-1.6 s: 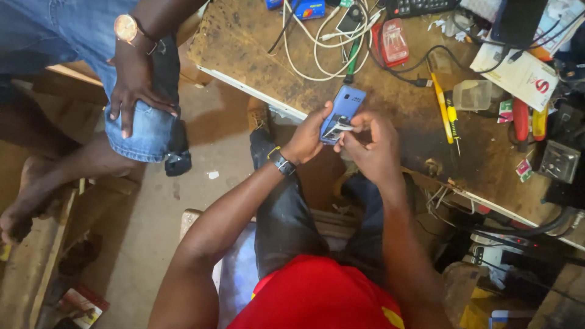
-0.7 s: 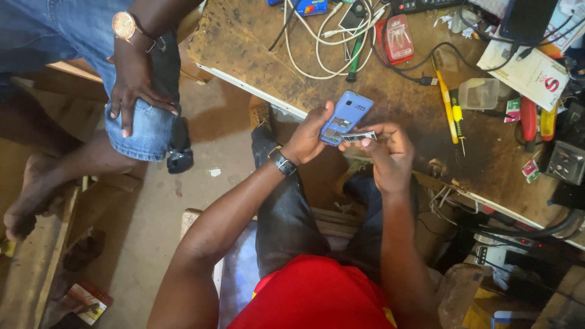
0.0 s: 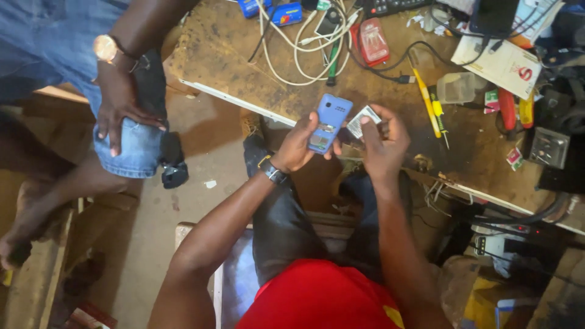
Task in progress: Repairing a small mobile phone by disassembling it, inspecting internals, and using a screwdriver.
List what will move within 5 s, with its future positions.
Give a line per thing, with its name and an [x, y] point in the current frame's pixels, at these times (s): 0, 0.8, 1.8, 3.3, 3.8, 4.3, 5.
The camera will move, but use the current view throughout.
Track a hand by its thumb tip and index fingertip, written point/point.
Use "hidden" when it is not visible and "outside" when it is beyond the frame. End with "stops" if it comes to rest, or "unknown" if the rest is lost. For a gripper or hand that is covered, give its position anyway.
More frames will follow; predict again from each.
blue mobile phone: [329, 123] [333, 124] [328, 117] [339, 127] stops
phone battery with white label: [364, 122] [352, 111] stops
black tweezers: [473, 109] [473, 113] [387, 144] [350, 164] stops
left hand: [316, 110]/[340, 130] [319, 116]/[348, 117] [311, 110]/[345, 117] [324, 131]/[345, 118] stops
right hand: [365, 121]/[373, 109] [469, 120]/[469, 104] [383, 146]/[394, 142] [344, 158]/[348, 157] [344, 160]/[348, 161] stops

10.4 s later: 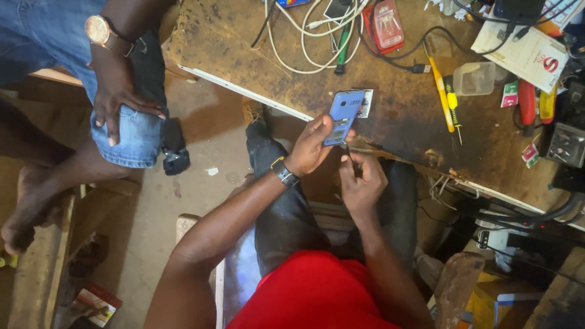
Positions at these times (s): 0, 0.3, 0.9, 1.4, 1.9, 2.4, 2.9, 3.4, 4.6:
left hand: [327, 117]/[348, 121] [332, 121]/[352, 116] [325, 114]/[350, 121] [337, 121]/[353, 110] [328, 123]/[347, 114] [337, 123]/[354, 108] [338, 124]/[354, 106] [336, 121]/[351, 106] [317, 99]/[342, 112]
right hand: [348, 155]/[349, 156] [348, 157]/[349, 158] [349, 157]/[349, 159] [348, 157]/[350, 158] [351, 158]/[348, 163] [348, 159]/[349, 161] [348, 160]/[351, 161] [351, 157]/[350, 161] [350, 150]/[350, 142]

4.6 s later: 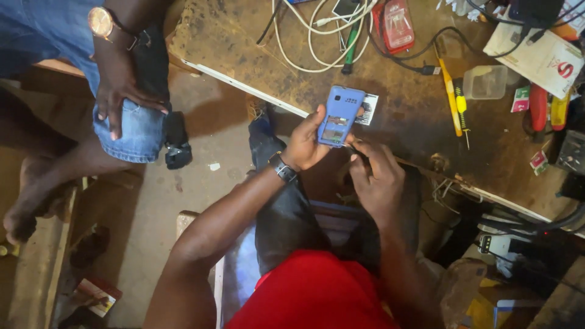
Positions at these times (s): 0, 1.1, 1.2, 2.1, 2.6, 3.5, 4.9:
black tweezers: [362, 160] [352, 155] [352, 155] [353, 156] [351, 154] [355, 156] [356, 156]
left hand: [323, 99]/[349, 113] [317, 101]/[345, 111] [318, 102]/[346, 110] [319, 105]/[345, 112] [321, 103]/[346, 111] [324, 106]/[340, 116] [328, 113]/[345, 121]
right hand: [356, 152]/[356, 144] [342, 148]/[344, 142] [343, 147]/[345, 143] [346, 145]/[347, 140] [346, 146]/[346, 142] [348, 145]/[349, 140] [351, 148]/[351, 144]

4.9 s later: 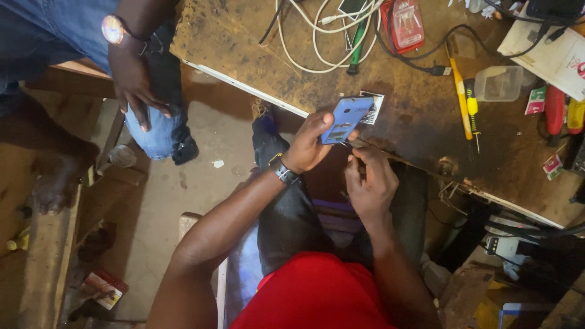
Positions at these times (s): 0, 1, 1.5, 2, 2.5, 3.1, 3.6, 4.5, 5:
left hand: [331, 116]/[348, 124] [335, 123]/[349, 129] [335, 121]/[349, 126] [334, 121]/[349, 127] [332, 117]/[350, 124] [337, 122]/[354, 126] [331, 115]/[350, 125] [338, 125]/[357, 107] [337, 126]/[358, 108]

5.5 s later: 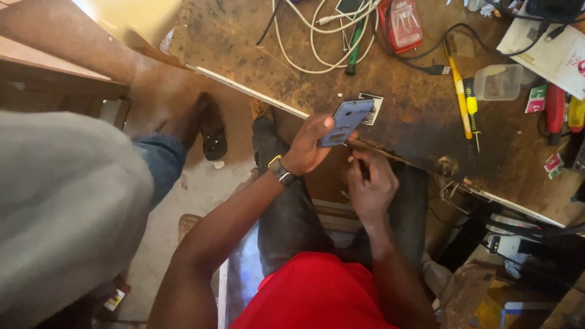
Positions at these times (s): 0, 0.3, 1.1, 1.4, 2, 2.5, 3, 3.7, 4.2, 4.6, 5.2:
blue mobile phone: [346, 122] [348, 123] [349, 124] [348, 123] [345, 120] [346, 121] [336, 113] [341, 116] [340, 113] stops
phone battery with white label: [368, 109] [368, 109] [368, 109] [368, 109] [368, 109] [368, 109] [368, 109] [375, 116] [343, 140] [323, 138] [323, 136]
black tweezers: [360, 164] [359, 163] [359, 164] [359, 164] [359, 164] [356, 162] [394, 126] [391, 87] stops
left hand: [331, 123]/[353, 125] [333, 124]/[354, 118] [337, 126]/[356, 105] [336, 125]/[353, 106] [330, 122]/[348, 113] [333, 123]/[350, 113] [321, 99]/[347, 112] [327, 100]/[349, 116] [328, 98]/[353, 106] [330, 103]/[351, 105] [329, 106]/[341, 111]
right hand: [358, 155]/[356, 153] [355, 155]/[356, 151] [357, 156]/[354, 154] [357, 157]/[356, 155] [355, 156]/[356, 154] [353, 154]/[352, 152] [396, 124]/[393, 111] [385, 117]/[387, 94] [356, 139]/[361, 119] [343, 135]/[339, 116] [335, 134]/[334, 114]

